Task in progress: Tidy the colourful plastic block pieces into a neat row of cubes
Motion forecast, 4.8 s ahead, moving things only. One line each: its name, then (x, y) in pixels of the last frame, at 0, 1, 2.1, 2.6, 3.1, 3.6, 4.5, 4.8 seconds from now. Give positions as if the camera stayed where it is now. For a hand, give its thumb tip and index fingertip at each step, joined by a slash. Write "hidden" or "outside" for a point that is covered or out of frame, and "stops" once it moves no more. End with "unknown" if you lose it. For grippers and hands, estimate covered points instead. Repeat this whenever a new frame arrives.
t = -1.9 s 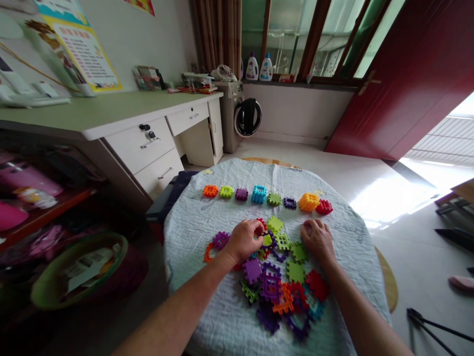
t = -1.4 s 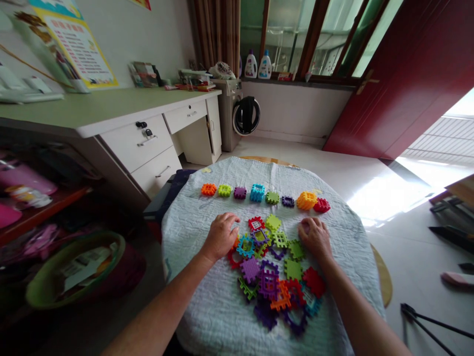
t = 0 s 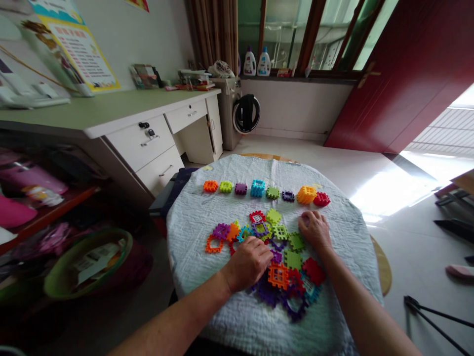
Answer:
purple window tile: (221, 231) (222, 228) (222, 229) (224, 229) (233, 200) (241, 184) stops
left hand: (269, 261)/(271, 262) (228, 233)/(220, 220) (226, 234)/(220, 225) (227, 233)/(220, 225) (234, 208)/(234, 196) (240, 192)/(244, 183) (241, 193)/(246, 185) (239, 191)/(246, 176)

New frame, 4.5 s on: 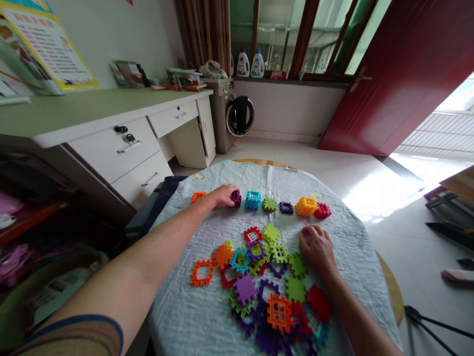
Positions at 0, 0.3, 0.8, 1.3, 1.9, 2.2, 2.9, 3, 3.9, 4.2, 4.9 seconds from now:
dark purple frame tile: (256, 250) (256, 250) (256, 250) (256, 250) (256, 250) (256, 250) (256, 250) (256, 250) (261, 249) (258, 248) (279, 226)
left hand: (234, 206)/(240, 196) (232, 204)/(240, 186) (214, 239)/(220, 231) (245, 269)/(252, 255) (250, 259)/(259, 252) (217, 238)/(220, 231) (214, 235)/(217, 231) stops
right hand: (301, 236)/(301, 233) (301, 235)/(302, 233) (301, 235)/(302, 232) (301, 234)/(302, 232) (302, 235)/(302, 232) (301, 235)/(302, 232) (285, 258)/(283, 243) (290, 256)/(289, 243) (261, 257)/(254, 240) (257, 259)/(252, 241) (277, 234)/(271, 219)

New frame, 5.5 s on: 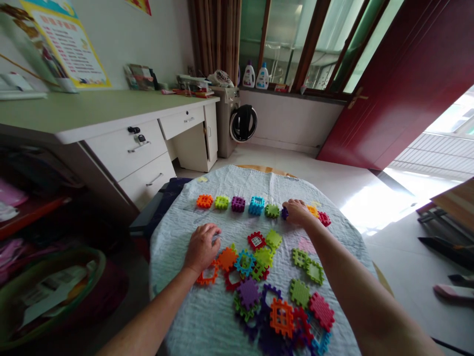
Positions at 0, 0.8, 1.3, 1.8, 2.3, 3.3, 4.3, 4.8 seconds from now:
orange window tile: (282, 317) (282, 317) (282, 317) (282, 317) (282, 317) (281, 306) (281, 251) (281, 251)
solid red tile: (321, 311) (321, 311) (321, 311) (321, 311) (323, 309) (325, 307) (320, 303) (318, 301)
teal frame tile: (321, 342) (321, 342) (321, 342) (321, 342) (321, 342) hidden hidden (312, 317)
red window tile: (301, 324) (301, 324) (301, 324) (301, 324) (301, 324) hidden (293, 279) (293, 270)
right hand: (289, 217)/(284, 211) (289, 216)/(283, 210) (298, 239)/(295, 230) (300, 253)/(298, 247) (271, 279)/(271, 253) (274, 333)/(273, 270) (291, 289)/(295, 261) (314, 320)/(317, 271)

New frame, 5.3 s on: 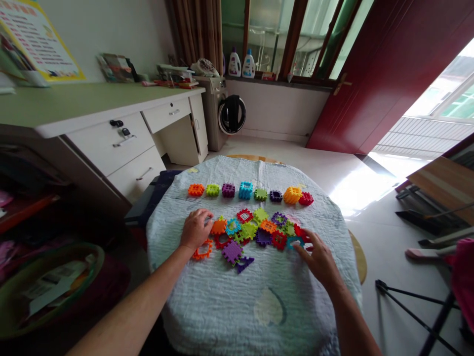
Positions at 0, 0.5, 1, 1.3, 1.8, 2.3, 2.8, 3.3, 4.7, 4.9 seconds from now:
solid purple tile: (232, 251) (232, 251) (232, 251) (232, 251) (232, 251) (234, 250) (228, 187) stops
solid red tile: (301, 233) (298, 237) (296, 248) stops
teal frame tile: (295, 244) (296, 257) stops
teal round-hole tile: (233, 226) (233, 226) (232, 225) (229, 224) (226, 223) stops
left hand: (210, 220)/(213, 218) (213, 219)/(214, 220) (228, 237)/(232, 219) (224, 234)/(229, 217) (225, 233)/(228, 221) (233, 256)/(237, 236) (226, 195)/(232, 182) (227, 191)/(236, 177) (261, 234)/(265, 232) (247, 229)/(253, 225)
right hand: (296, 244)/(298, 230) (302, 235)/(294, 235) stops

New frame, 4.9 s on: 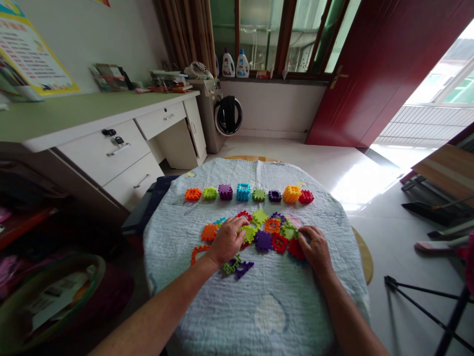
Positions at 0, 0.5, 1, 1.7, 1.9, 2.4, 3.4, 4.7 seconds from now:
solid dark purple tile: (263, 240) (263, 240) (263, 240) hidden hidden hidden (257, 264) (272, 192)
dark purple window tile: hidden hidden (268, 245) (261, 246) (262, 244) (256, 263) (256, 266) (272, 194)
left hand: (244, 232)/(251, 228) (206, 229)/(207, 225) stops
right hand: (299, 234)/(297, 232) (299, 234)/(299, 229) (266, 253)/(263, 234) (257, 251)/(255, 244) (259, 245)/(258, 249) (257, 279)/(252, 267) (257, 275)/(250, 254) (275, 198)/(270, 187)

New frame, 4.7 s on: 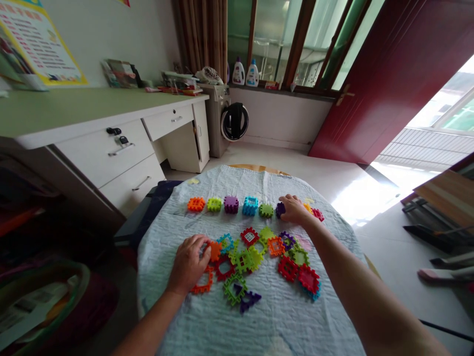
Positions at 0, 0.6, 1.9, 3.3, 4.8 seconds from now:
solid red tile: (309, 279) (309, 279) (309, 279) (307, 280) (303, 298)
right hand: (284, 216)/(279, 202) (284, 216)/(279, 206) (301, 259)/(299, 250) (303, 279)/(304, 269) (294, 260)/(292, 252)

